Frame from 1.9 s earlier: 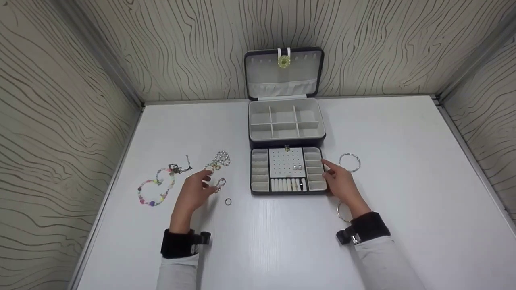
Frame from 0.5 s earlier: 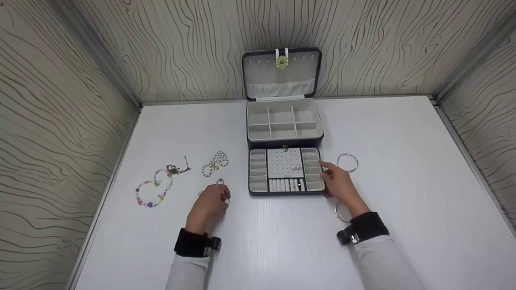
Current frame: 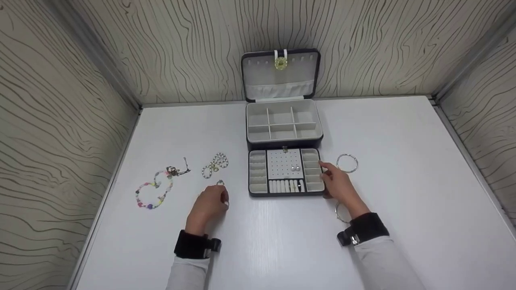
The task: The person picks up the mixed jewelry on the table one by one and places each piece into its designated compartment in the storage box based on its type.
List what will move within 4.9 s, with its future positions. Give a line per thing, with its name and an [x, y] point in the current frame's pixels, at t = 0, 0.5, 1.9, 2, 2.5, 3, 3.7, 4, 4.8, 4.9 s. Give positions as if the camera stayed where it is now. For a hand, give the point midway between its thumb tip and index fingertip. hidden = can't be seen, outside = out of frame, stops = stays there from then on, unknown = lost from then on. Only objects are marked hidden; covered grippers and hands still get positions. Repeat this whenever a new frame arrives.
small silver ring: [227, 203] hidden [279, 186] [282, 184] [285, 183] [288, 184] stops
left hand: [232, 211] [233, 209] [284, 192] [286, 191] [290, 190] [292, 190] [289, 199] [289, 199] [255, 183] [256, 185]

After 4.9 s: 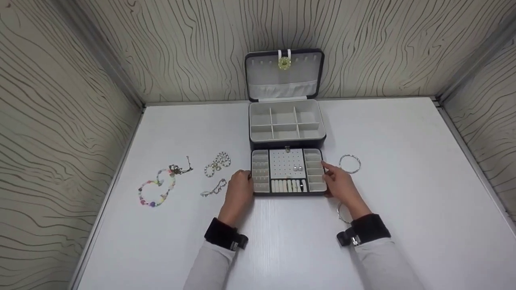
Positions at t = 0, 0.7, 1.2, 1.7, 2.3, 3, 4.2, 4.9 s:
jewelry tray with ring rolls and earring panel: [289, 172] [288, 178] [286, 190] [285, 195] stops
open navy jewelry box: [285, 110] [285, 110] [285, 110] [285, 110] [285, 110] [285, 112] [281, 126] [281, 126]
left hand: [258, 184] [257, 192] [253, 203] [252, 209] [252, 208] [252, 208] [252, 206] [223, 187]
right hand: [329, 175] [329, 181] [328, 195] [326, 196] [336, 138] [329, 140] [328, 156] [328, 156]

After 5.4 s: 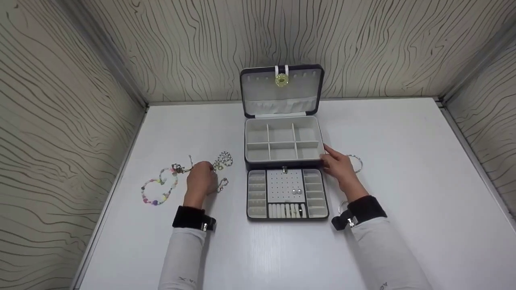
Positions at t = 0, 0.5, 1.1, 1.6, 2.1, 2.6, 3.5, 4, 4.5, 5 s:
pearl necklace with gold pendant: [223, 161] [224, 161] [224, 159] [226, 157] [238, 141] [249, 132] [258, 134] [261, 136] [259, 137] [256, 138]
left hand: [219, 179] [221, 182] [222, 163] [226, 144] [243, 128] [258, 117] [261, 131] [263, 137] [263, 143] [233, 163]

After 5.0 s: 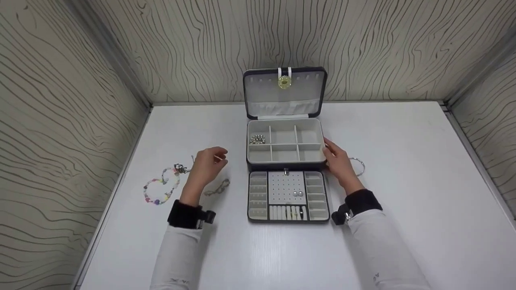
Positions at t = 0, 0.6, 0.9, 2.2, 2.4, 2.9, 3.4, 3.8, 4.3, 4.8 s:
colorful bead necklace: [162, 187] [162, 187] [161, 180] [160, 178] [158, 176] [185, 151] [232, 129] [257, 134] [260, 149] [262, 154]
left hand: [234, 164] [191, 181] [179, 191] [154, 177] [151, 167] [179, 139] [228, 115] [255, 119] [263, 143] [267, 152]

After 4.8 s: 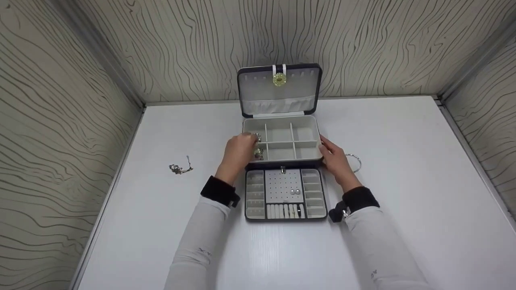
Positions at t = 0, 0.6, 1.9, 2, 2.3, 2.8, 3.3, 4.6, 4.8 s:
left hand: [263, 151] [261, 157] [248, 148] stops
right hand: [326, 147] [327, 147] [326, 147] [326, 147] [326, 147] [328, 147] [348, 160] [352, 166] [357, 159]

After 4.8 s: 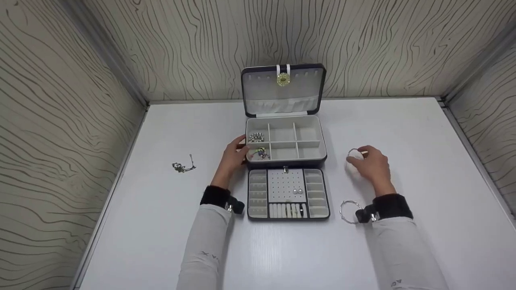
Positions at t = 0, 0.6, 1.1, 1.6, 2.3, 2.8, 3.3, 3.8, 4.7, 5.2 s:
twisted silver bangle: [356, 156] [314, 154] [289, 153] [280, 154] [280, 154] [280, 154] [284, 154] stops
right hand: [359, 160] [313, 159] [288, 164] [286, 162] [285, 162] [284, 161] [292, 153] [331, 177] [355, 209] [356, 205]

